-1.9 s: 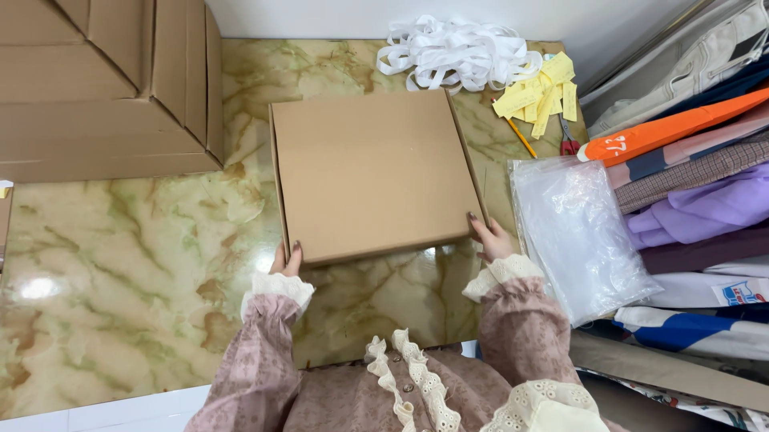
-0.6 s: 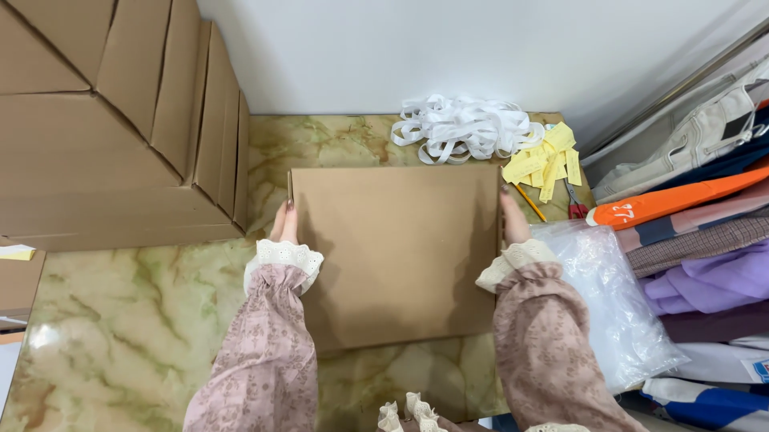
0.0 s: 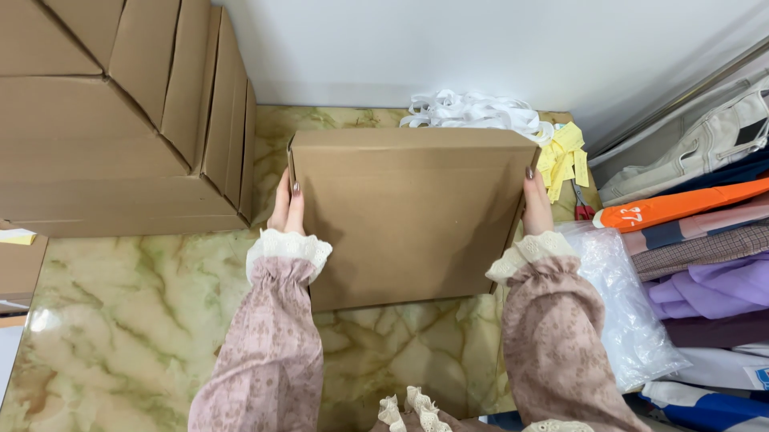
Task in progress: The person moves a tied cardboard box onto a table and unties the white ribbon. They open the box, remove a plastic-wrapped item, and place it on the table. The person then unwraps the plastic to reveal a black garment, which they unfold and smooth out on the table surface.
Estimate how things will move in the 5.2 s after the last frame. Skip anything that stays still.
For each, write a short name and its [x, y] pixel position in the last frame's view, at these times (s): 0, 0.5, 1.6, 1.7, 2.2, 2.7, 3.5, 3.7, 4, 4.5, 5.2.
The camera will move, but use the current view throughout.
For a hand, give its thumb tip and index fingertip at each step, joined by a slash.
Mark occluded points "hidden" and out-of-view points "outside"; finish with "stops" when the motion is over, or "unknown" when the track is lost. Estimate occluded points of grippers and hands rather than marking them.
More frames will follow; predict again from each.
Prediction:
flat brown cardboard box: [411, 216] [389, 236] [373, 204] [374, 201] [383, 197] [385, 194] [387, 196] [386, 194] [388, 192] [394, 191] [392, 199]
left hand: [297, 185]/[289, 165] [305, 181]/[293, 178] [305, 269]/[286, 269] [311, 263]/[292, 263] [296, 252]/[294, 259] [290, 250]/[293, 256] [298, 252]/[296, 263] [296, 252]/[295, 264] [297, 252]/[294, 264] [304, 252]/[300, 265] [295, 249]/[294, 269]
right hand: [530, 168]/[533, 159] [460, 176]/[478, 174] [462, 266]/[476, 268] [455, 262]/[470, 268] [472, 253]/[489, 259] [471, 251]/[482, 255] [468, 253]/[483, 259] [467, 254]/[484, 259] [472, 254]/[491, 260] [482, 245]/[486, 257] [494, 243]/[492, 258]

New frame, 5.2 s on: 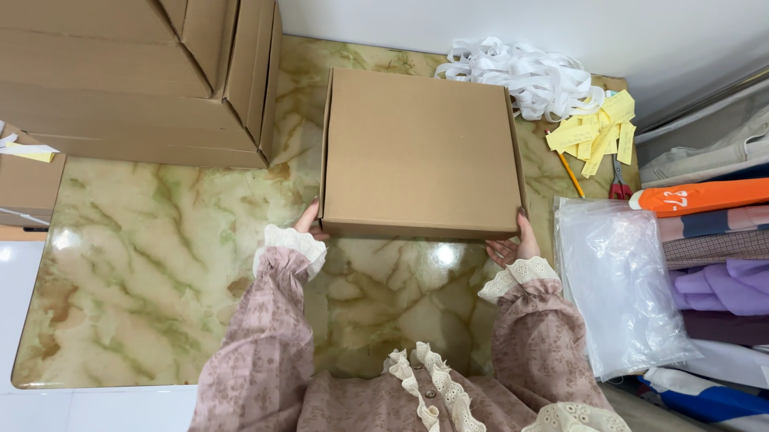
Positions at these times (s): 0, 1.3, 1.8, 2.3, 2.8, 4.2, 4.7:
flat brown cardboard box: [421, 152] [415, 167] [446, 122] [458, 186] [432, 194] [427, 187] [529, 119]
left hand: [316, 193]/[312, 215] [274, 139]/[289, 128] [284, 117]/[295, 117] [317, 193]/[313, 160] [332, 226]/[327, 205] [356, 225]/[335, 208] [423, 261]/[417, 210]
right hand: [522, 211]/[514, 227] [524, 128]/[529, 134] [631, 135]/[584, 121] [601, 206]/[587, 198] [543, 231]/[549, 220] [530, 232]/[537, 229] [652, 115]/[683, 93]

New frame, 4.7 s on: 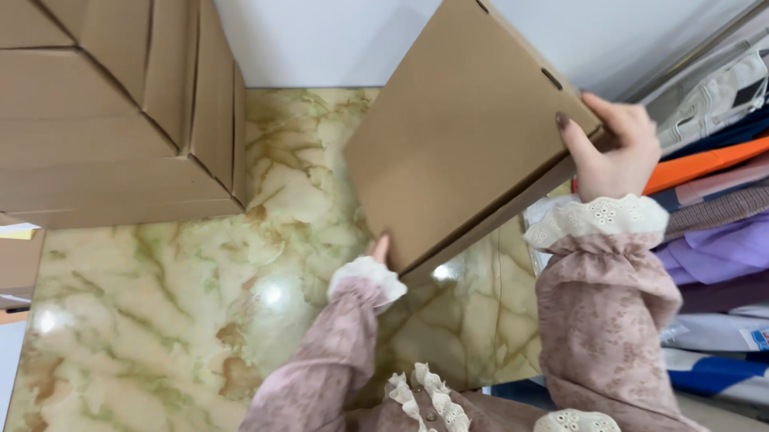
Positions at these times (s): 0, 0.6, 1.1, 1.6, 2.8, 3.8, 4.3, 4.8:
flat brown cardboard box: [463, 138] [350, 167] [367, 187] [379, 186] [371, 192] [368, 200] [371, 183] [368, 121]
left hand: [393, 281]/[383, 234] [310, 207]/[337, 201] [347, 235]/[300, 246] [352, 250]/[320, 254] [308, 260]/[295, 267] [287, 251]/[277, 263] [240, 180]/[245, 187] [286, 68]/[220, 46]
right hand: [562, 120]/[581, 99] [365, 258]/[355, 255] [381, 302]/[375, 286] [465, 167]/[492, 150] [462, 235]/[482, 241] [455, 244]/[475, 244] [539, 142]/[523, 149] [453, 61]/[519, 17]

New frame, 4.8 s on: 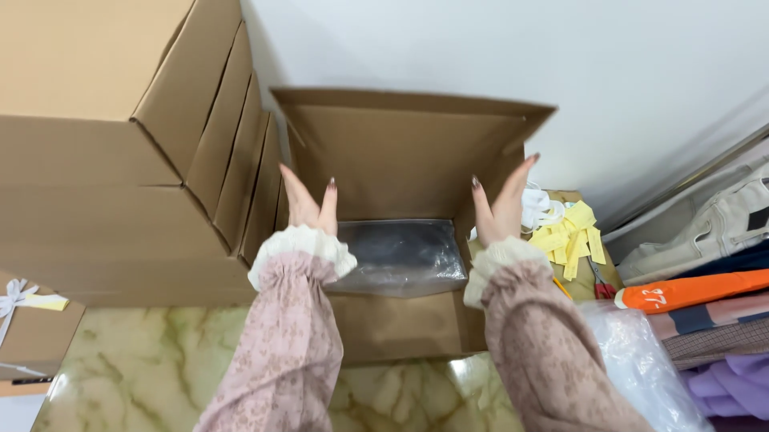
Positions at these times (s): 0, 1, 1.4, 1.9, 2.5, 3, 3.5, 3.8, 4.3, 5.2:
flat brown cardboard box: [396, 228] [388, 231] [388, 231] [388, 231] [388, 231] [388, 231] [388, 231] [388, 231] [388, 231] [401, 273]
black garment in clear plastic bag: [394, 256] [383, 257] [386, 264] [387, 278] [348, 314] [202, 366] [206, 381] [186, 401] [143, 412] [143, 412]
left hand: [331, 185]/[280, 166] [341, 265]/[314, 267] [346, 258]/[324, 269] [349, 272]/[337, 279] [269, 358]/[260, 356] outside outside [207, 391]/[160, 372] [331, 191]/[288, 159] [323, 260]/[287, 233]
right hand: [474, 182]/[531, 153] [429, 264]/[452, 242] [428, 250]/[455, 245] [432, 265]/[441, 268] [388, 303]/[397, 288] [222, 358]/[232, 329] [227, 389]/[226, 337] [265, 366]/[248, 330] [470, 181]/[506, 153] [494, 253]/[500, 234]

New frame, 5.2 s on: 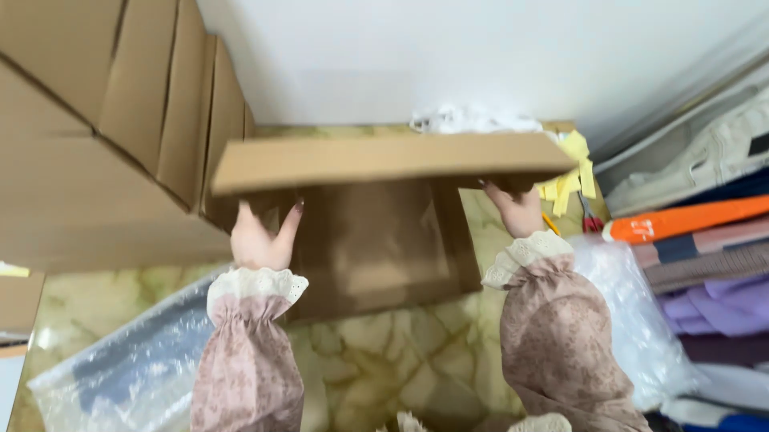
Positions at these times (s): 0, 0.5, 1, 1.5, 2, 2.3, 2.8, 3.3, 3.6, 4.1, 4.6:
flat brown cardboard box: [384, 216] [386, 255] [377, 252] [384, 269] [405, 273] [416, 267] [411, 244] [400, 238] [402, 242] [402, 240] [417, 263]
left hand: [295, 207]/[250, 178] [275, 360]/[275, 306] [319, 330]/[277, 303] [262, 325]/[241, 297] [224, 324]/[228, 285] [238, 281]/[246, 275] [255, 239]/[250, 260] [243, 244]/[235, 260] [244, 247]/[234, 263] [247, 244]/[238, 259] [254, 248]/[233, 234]
right hand: [485, 189]/[492, 167] [528, 301]/[516, 260] [477, 284]/[494, 251] [521, 268]/[516, 235] [608, 203]/[550, 205] [591, 192]/[560, 210] [567, 194]/[554, 188] [560, 194]/[557, 200] [564, 193]/[572, 207] [562, 193]/[566, 225] [588, 199]/[555, 188]

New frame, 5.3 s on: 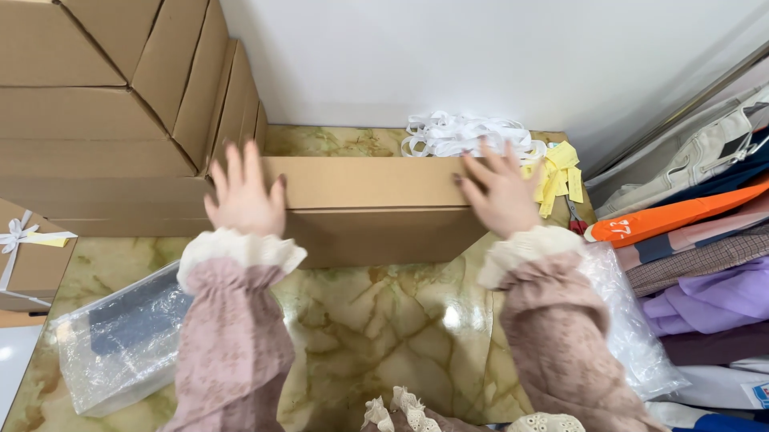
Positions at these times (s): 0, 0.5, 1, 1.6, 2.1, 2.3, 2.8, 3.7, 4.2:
flat brown cardboard box: [375, 206] [381, 205] [395, 273] [372, 259] [370, 249] [377, 268] [375, 276] [384, 326] [386, 372]
left hand: [283, 177]/[255, 145] [306, 167]/[292, 157] [287, 276]/[250, 241] [347, 309]/[322, 280] [331, 265]/[304, 242] [327, 297]/[303, 273] [311, 300]/[276, 290] [307, 343]/[284, 350] [306, 409]/[285, 413]
right hand: [460, 181]/[458, 159] [453, 165]/[457, 154] [506, 263]/[532, 221] [409, 306]/[422, 272] [425, 257]/[444, 232] [441, 285]/[469, 259] [451, 279]/[475, 266] [465, 330]/[487, 338] [471, 387]/[495, 393]

